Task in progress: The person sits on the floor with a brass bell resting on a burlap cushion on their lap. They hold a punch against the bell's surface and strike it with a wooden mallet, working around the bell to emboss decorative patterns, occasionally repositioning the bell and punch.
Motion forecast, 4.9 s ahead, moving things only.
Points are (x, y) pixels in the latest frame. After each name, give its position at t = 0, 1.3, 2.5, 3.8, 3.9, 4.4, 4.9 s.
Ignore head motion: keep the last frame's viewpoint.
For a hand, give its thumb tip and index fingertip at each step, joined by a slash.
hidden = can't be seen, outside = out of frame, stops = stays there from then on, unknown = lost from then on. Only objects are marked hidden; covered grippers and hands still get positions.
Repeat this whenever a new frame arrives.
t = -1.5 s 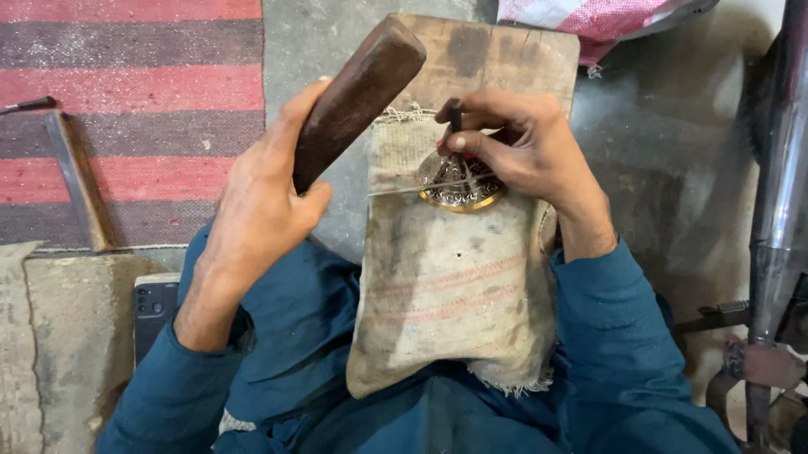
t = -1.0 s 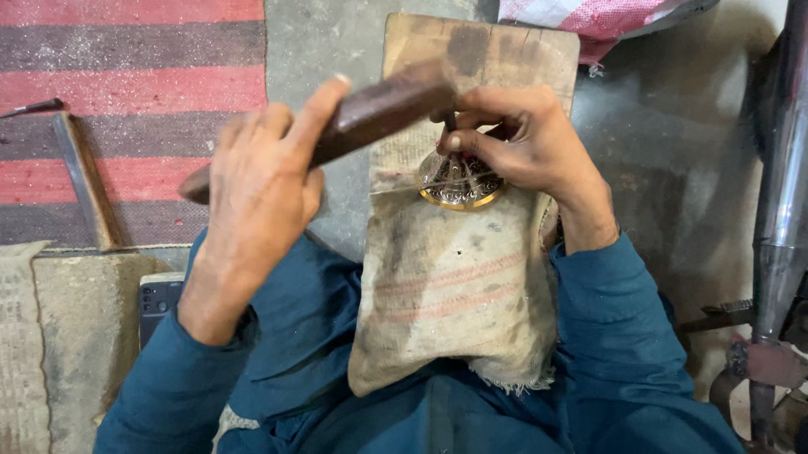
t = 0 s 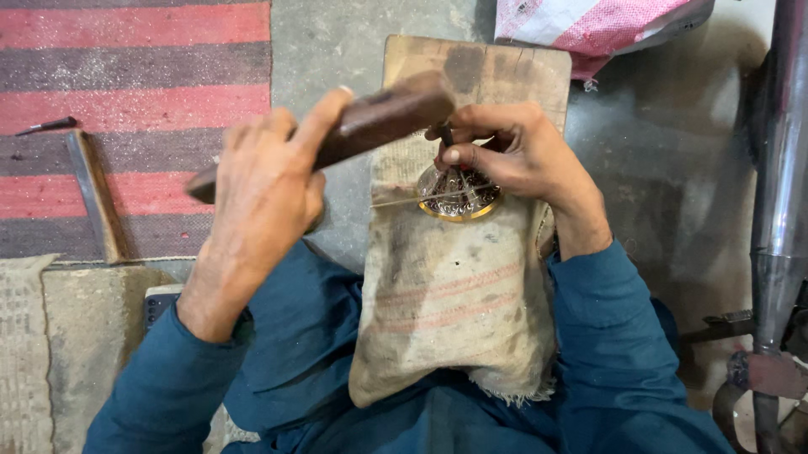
dark wooden mallet stick: (326, 136) (316, 366) hidden (321, 395) stops
small dark metal punch: (448, 143) (504, 130) (520, 232) (583, 240) (586, 241) (601, 249) (647, 272)
engraved conical brass bell: (457, 190) (457, 190) (440, 238) (297, 218) stops
engraved conical brass bell: hidden hidden (567, 305) (562, 230) (564, 229) (569, 238) (619, 248)
left hand: (306, 165)/(340, 90) (307, 405)/(316, 337) (418, 293)/(407, 246) (273, 158)/(268, 149) (272, 158)/(269, 148) (281, 168)/(280, 155) (321, 165)/(329, 153)
right hand: (449, 156)/(442, 128) (485, 129)/(502, 139) (488, 267)/(484, 196) (558, 200)/(579, 214) (560, 199)/(583, 215) (582, 199)/(586, 218) (653, 222)/(656, 224)

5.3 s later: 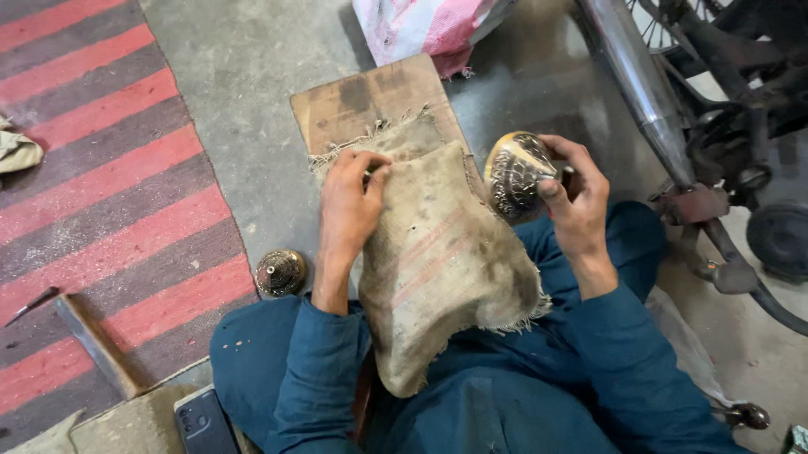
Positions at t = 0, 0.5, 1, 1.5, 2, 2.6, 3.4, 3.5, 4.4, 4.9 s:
small dark metal punch: (567, 177) (527, 164) (490, 152) (456, 140) (458, 141) (458, 142) (461, 152) (451, 158) (482, 134) (441, 129)
engraved conical brass bell: (519, 174) (458, 180) (383, 158) (398, 164) (390, 167) (390, 167) (390, 167) (390, 167) (409, 176) (396, 179)
thin pale cord: (398, 161) (398, 148) (399, 150) (400, 152) (384, 165) (380, 169) (380, 180) (379, 179) (388, 204) (388, 204)
left hand: (388, 170)/(384, 162) (376, 126)/(367, 136) (369, 112)/(361, 118) (396, 178)/(388, 122) (327, 194)/(332, 218) (373, 215)/(366, 201) (370, 215)/(374, 206) (368, 219)/(367, 211) (400, 125)/(400, 114) (343, 365)/(331, 369)
right hand: (544, 186)/(542, 140) (465, 168)/(452, 135) (369, 121)/(365, 101) (424, 111)/(413, 118) (442, 114)/(435, 112) (439, 111)/(429, 113) (436, 133)/(438, 135) (426, 145)/(425, 145) (472, 131)/(466, 120) (435, 128)/(435, 113)

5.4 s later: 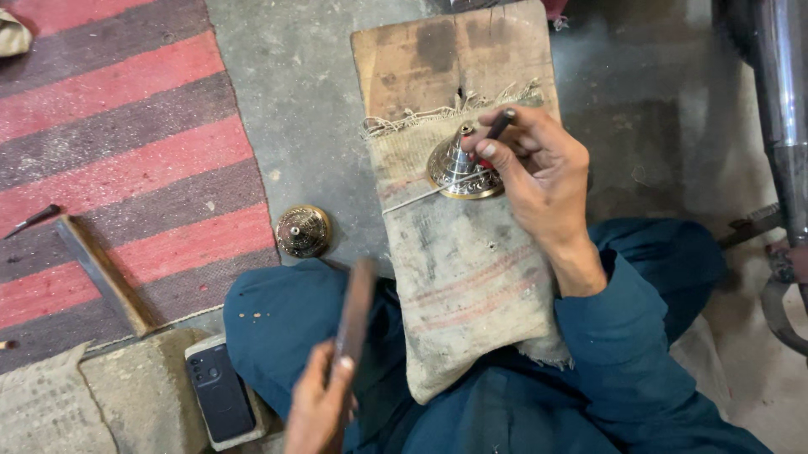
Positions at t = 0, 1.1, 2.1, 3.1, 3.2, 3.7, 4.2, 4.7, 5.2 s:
dark wooden mallet stick: (345, 359) (337, 155) (311, 141) (305, 132) (348, 122) (356, 112) (367, 121) (377, 104) (332, 111)
small dark metal punch: (491, 136) (477, 139) (474, 139) (485, 131) stops
left hand: (351, 364)/(346, 349) (330, 169)/(375, 74) (323, 129)/(381, 64) (299, 130)/(375, 58) (326, 158)/(372, 51) (320, 136)/(391, 52) (324, 133)/(375, 71) (334, 134)/(379, 55) (315, 115)/(380, 56)
right hand: (483, 142)/(487, 115) (467, 139)/(482, 128) (465, 141)/(470, 116) (478, 139)/(483, 111) (483, 134)/(492, 102) (480, 142)/(488, 114) (474, 136)/(481, 117) stops

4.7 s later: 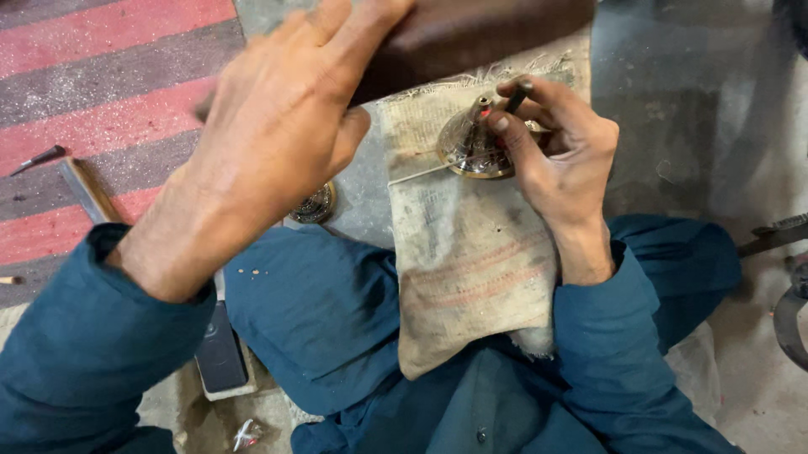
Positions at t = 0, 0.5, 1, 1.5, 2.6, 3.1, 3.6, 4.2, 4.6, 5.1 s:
dark wooden mallet stick: (398, 57) (342, 64) (418, 26) (392, 63) (377, 43) (406, 19) (359, 17) (390, 36) (408, 21) (358, 17)
small dark metal punch: (510, 108) (510, 109) (511, 105) (514, 98) (510, 97) (510, 97) (509, 95) (519, 78) (518, 82) (517, 85)
left hand: (347, 92)/(404, 4) (328, 69)/(406, 5) (365, 68)/outside (353, 130)/(382, 3) (343, 93)/outside (360, 88)/outside (343, 32)/outside (353, 96)/outside (377, 78)/outside (340, 34)/outside
right hand: (501, 112)/(511, 80) (498, 112)/(506, 82) (500, 113)/(508, 86) (506, 107)/(512, 80) (500, 107)/(506, 76) (503, 110)/(506, 72) (503, 105)/(507, 73) (512, 94)/(516, 59) (509, 93)/(512, 61) (509, 94)/(512, 64)

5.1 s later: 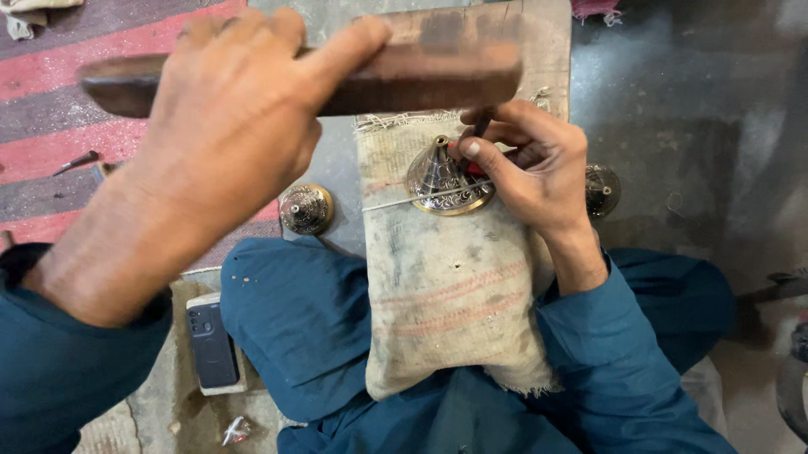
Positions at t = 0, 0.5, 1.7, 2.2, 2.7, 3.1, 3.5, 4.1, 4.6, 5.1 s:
dark wooden mallet stick: (303, 82) (362, 70) (304, 66) (359, 44) (332, 78) (329, 68) (355, 58) (336, 41) (394, 3) (344, 64)
small dark metal punch: (477, 132) (479, 133) (485, 115) (483, 119) (478, 128) (480, 127) (480, 123) (480, 121) (478, 111) (530, 88)
left hand: (293, 93)/(368, 28) (324, 128)/(370, 18) (294, 96)/(363, 9) (321, 109)/outside (313, 112)/(376, 28) (313, 103)/(375, 19) (323, 105)/(376, 11) (310, 77)/outside (337, 84)/outside (294, 129)/(317, 35)
right hand: (469, 141)/(472, 113) (471, 143)/(471, 115) (481, 124)/(475, 99) (475, 132)/(475, 105) (473, 137)/(471, 105) (474, 138)/(474, 112) (474, 138)/(469, 109) (475, 136)/(467, 104) (473, 126)/(468, 99) (530, 86)/(525, 66)

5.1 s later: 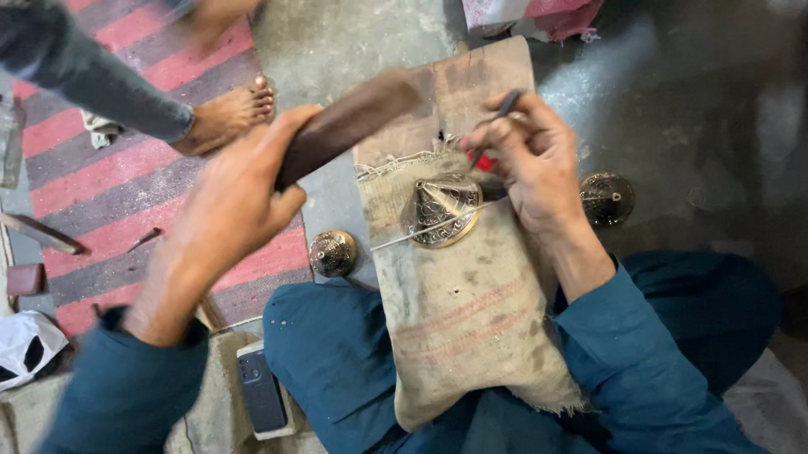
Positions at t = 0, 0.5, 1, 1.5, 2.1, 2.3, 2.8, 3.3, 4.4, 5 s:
dark wooden mallet stick: (328, 136) (342, 310) (344, 317) (344, 317) (333, 277) (312, 236) (280, 222) (266, 220) (268, 212) (308, 179)
small dark metal punch: (495, 124) (548, 180) (576, 185) (456, 179) (440, 189) (443, 185) (441, 183) (441, 183) (443, 188) (447, 180)
engraved conical brass bell: (441, 211) (441, 211) (450, 190) (429, 215) stops
left hand: (297, 194)/(304, 118) (371, 333)/(363, 268) (489, 219)/(454, 144) (434, 261)/(397, 172) (350, 304)/(332, 259) (320, 270)/(298, 208) (282, 220)/(300, 163) (290, 212)/(299, 156) (283, 198)/(304, 143) (285, 196)/(311, 139)
right hand: (494, 123)/(488, 106) (545, 180)/(544, 158) (577, 174)/(581, 154) (454, 185)/(448, 163) (434, 192)/(438, 169) (436, 192)/(440, 165) (435, 192)/(439, 167) (436, 191)/(438, 166) (438, 193)/(439, 163) (443, 189)/(443, 165)

